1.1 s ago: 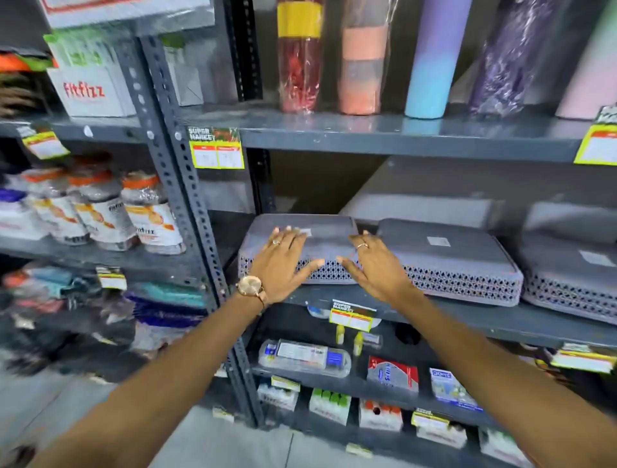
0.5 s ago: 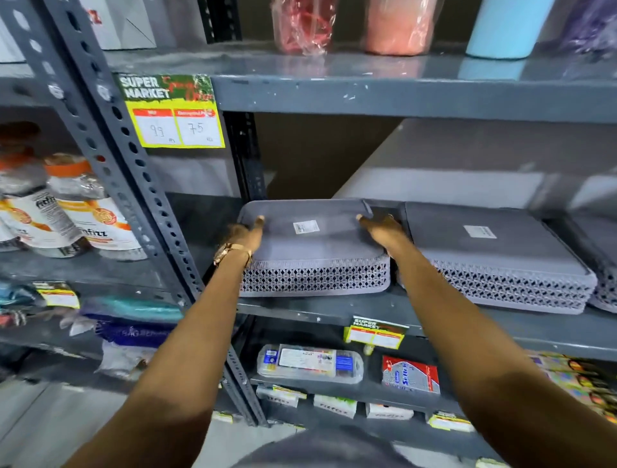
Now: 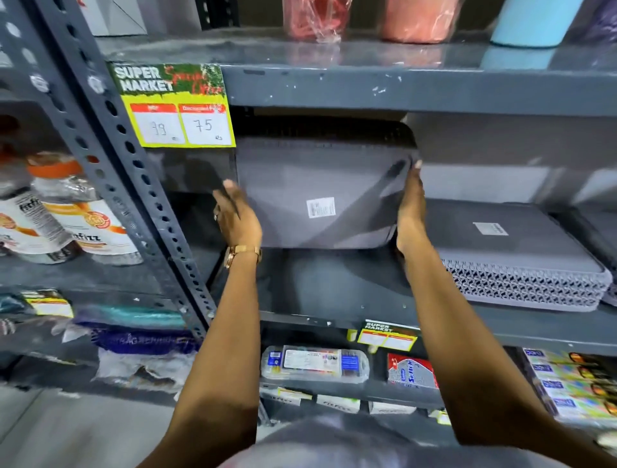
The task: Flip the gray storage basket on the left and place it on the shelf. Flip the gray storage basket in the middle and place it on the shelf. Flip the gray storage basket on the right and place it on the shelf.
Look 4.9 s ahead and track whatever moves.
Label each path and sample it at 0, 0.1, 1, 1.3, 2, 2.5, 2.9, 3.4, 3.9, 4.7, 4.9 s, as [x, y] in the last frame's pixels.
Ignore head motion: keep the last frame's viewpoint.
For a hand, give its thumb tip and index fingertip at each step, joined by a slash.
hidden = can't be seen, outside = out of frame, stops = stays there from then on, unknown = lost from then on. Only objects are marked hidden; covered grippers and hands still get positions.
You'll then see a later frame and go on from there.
gray perforated storage basket: [323, 187] [326, 192] [319, 243] [286, 244] stops
gray perforated storage basket: [509, 251] [509, 251] [509, 251] [509, 251] [533, 218] [536, 231] [513, 247] stops
gray perforated storage basket: [598, 241] [598, 241] [598, 241] [598, 241] [598, 241] [598, 241] [598, 241] [598, 241] outside outside outside
left hand: [221, 183]/[227, 186] [215, 186]/[223, 188] [286, 233]/[249, 213] [438, 212]/[422, 201] [493, 190]/[431, 190] [457, 188]/[416, 199] [460, 237]/[430, 234] [527, 243]/[493, 220] outside outside outside
right hand: [415, 164]/[411, 172] [434, 168]/[417, 185] [398, 242]/[404, 245] [502, 218]/[496, 213] [602, 197]/[590, 203] outside/[609, 210] [590, 239]/[585, 242] outside outside outside outside

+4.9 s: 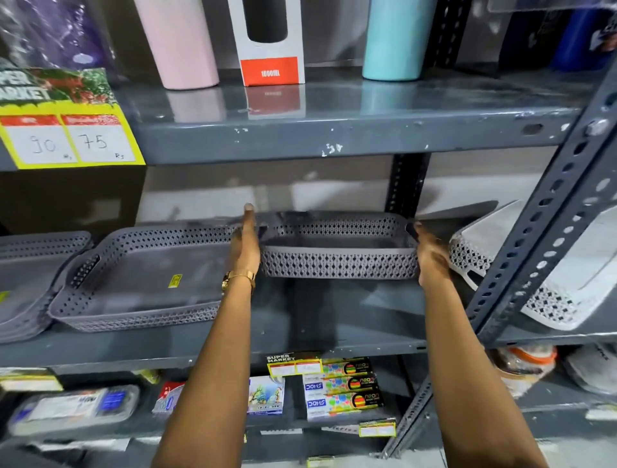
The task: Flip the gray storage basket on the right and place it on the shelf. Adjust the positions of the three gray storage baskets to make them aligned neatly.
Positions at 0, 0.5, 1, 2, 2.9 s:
gray perforated storage basket: [27, 282] [27, 282] [27, 282] [39, 269] [6, 300]
gray perforated storage basket: [159, 274] [159, 274] [161, 271] [176, 259] [156, 293]
gray perforated storage basket: [339, 245] [340, 263] [335, 263] [325, 253] [323, 288]
left hand: [246, 201]/[253, 219] [283, 262]/[259, 259] [116, 274]/[84, 256] [83, 274]/[81, 262] [50, 313]/[51, 301]
right hand: [415, 221]/[414, 235] [402, 280]/[432, 267] [225, 259]/[267, 261] [246, 261]/[257, 259] [235, 303]/[246, 300]

